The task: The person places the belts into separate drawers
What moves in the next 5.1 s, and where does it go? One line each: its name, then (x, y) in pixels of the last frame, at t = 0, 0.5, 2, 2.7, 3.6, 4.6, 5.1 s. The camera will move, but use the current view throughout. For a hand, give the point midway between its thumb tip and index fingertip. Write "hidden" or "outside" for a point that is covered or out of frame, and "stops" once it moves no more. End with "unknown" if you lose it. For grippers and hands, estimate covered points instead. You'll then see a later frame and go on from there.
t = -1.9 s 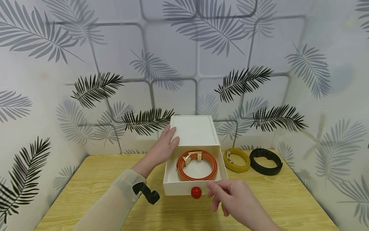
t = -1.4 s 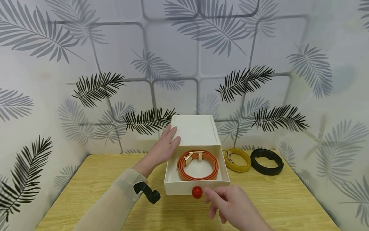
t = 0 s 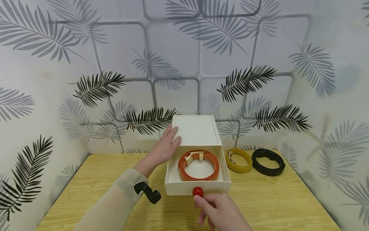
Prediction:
white drawer with red knob: (198, 185) (198, 185) (197, 174) (196, 169) (196, 160) (195, 154) (195, 153)
right hand: (194, 197) (193, 194) (192, 183) (190, 176) (190, 166) (192, 161) (192, 159)

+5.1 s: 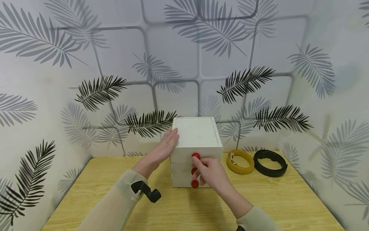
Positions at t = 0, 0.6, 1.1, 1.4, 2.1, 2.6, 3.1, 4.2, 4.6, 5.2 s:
white drawer with red knob: (189, 169) (189, 169) (189, 169) (189, 169) (189, 169) (189, 169) (189, 169) (195, 165) stops
right hand: (193, 161) (194, 159) (194, 159) (194, 159) (197, 167) (198, 170) (197, 168) (194, 167) stops

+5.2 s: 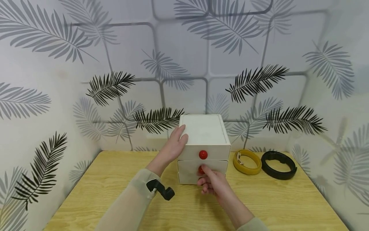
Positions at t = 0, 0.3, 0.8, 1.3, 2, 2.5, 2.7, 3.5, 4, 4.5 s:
white drawer with red knob: (201, 167) (201, 168) (202, 169) (203, 171) (202, 175) (203, 177) (203, 179) (203, 182) (204, 185) (204, 187)
right hand: (199, 166) (198, 167) (198, 170) (198, 172) (198, 177) (198, 181) (198, 182) (200, 188) (201, 192) (201, 195)

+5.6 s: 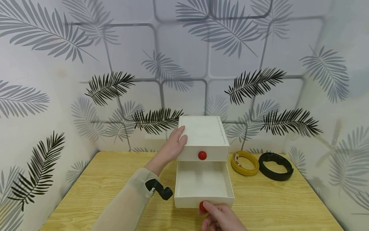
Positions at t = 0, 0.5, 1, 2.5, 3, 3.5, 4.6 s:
right hand: (200, 202) (201, 202) (201, 202) (221, 213) (230, 201) (234, 190) (241, 171)

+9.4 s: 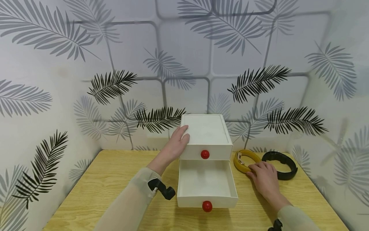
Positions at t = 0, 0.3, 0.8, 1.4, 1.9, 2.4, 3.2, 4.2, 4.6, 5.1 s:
coiled yellow belt: (248, 162) (248, 162) (248, 163) (249, 164) (249, 164) (250, 166) (253, 169) (256, 172) (255, 173) (252, 173)
right hand: (244, 165) (244, 165) (245, 165) (245, 166) (245, 167) (247, 170) (251, 174) (255, 180) (255, 181) (252, 181)

